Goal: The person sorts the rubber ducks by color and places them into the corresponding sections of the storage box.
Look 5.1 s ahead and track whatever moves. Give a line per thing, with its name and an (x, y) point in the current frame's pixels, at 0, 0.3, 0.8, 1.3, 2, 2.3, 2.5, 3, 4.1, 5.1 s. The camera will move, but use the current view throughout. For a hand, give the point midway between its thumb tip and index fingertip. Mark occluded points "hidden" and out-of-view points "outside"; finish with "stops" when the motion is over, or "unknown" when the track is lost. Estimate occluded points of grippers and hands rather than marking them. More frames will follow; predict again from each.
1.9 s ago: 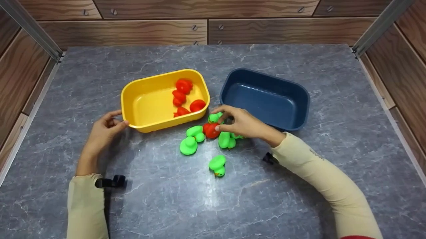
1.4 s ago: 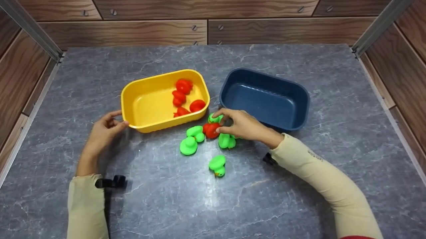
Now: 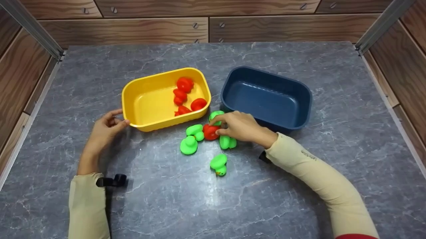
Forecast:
red rubber duck: (211, 132) (211, 131) (208, 127) (209, 113) (203, 91) (199, 84) (199, 82) (198, 81) (195, 96) (195, 96)
right hand: (218, 133) (219, 131) (219, 128) (221, 113) (216, 94) (211, 88) (212, 87) (210, 85) (211, 85) (233, 86)

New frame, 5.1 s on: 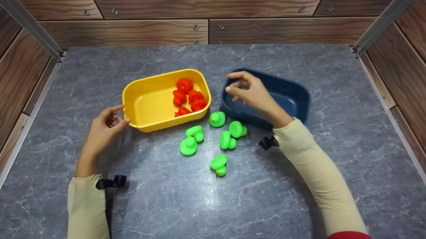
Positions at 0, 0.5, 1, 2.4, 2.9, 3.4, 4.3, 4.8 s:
left hand: (137, 117) (147, 116) (159, 123) (217, 153) (222, 162) (224, 164) (227, 168) (225, 170)
right hand: (233, 87) (260, 82) (302, 76) (310, 100) (307, 106) stops

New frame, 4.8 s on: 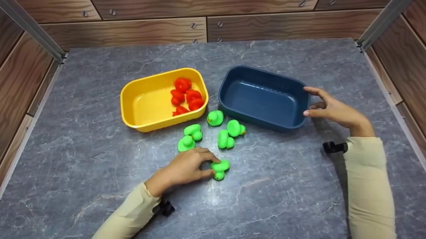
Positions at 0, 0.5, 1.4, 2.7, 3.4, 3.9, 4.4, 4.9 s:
green rubber duck: (220, 169) (220, 167) (233, 134) (261, 97) (264, 97) (281, 117) stops
left hand: (223, 169) (223, 166) (234, 136) (263, 102) (266, 97) (247, 109) (232, 127) (226, 138)

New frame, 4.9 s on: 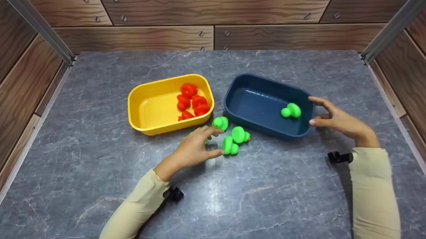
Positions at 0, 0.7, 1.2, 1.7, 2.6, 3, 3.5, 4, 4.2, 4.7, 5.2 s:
green rubber duck: (230, 146) (230, 146) (233, 146) (247, 136) (269, 111) (268, 103) (266, 98) (251, 115) stops
left hand: (230, 145) (236, 147) (239, 148) (252, 138) (273, 114) (272, 107) (270, 102) (265, 100) (263, 102) (258, 110) (247, 119)

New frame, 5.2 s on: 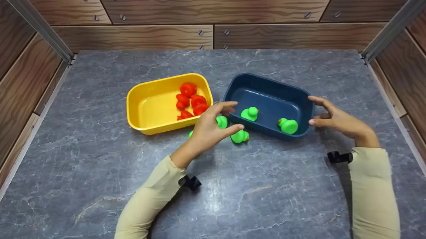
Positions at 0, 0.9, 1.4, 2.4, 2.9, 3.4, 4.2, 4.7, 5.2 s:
green rubber duck: (187, 148) (187, 148) (187, 148) (190, 150) (194, 150) (196, 141) (213, 123) (243, 108) (269, 104)
left hand: (246, 118) (212, 134) (200, 144) (199, 151) (201, 151) (204, 143) (220, 126) (248, 110) (274, 107)

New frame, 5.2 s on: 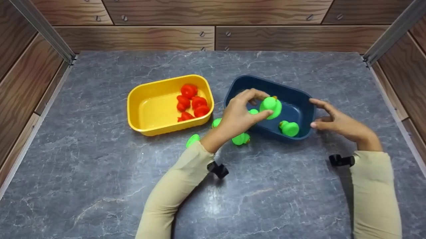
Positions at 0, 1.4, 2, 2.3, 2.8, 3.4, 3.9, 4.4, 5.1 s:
green rubber duck: (270, 107) (277, 128) stops
green rubber duck: (194, 141) (194, 141) (194, 141) (194, 141) (194, 141) (194, 141) (194, 141) (196, 141) (217, 128)
left hand: (275, 109) (276, 101) (245, 113) (235, 124) (209, 141) (203, 148) (203, 146) (206, 147) (225, 134)

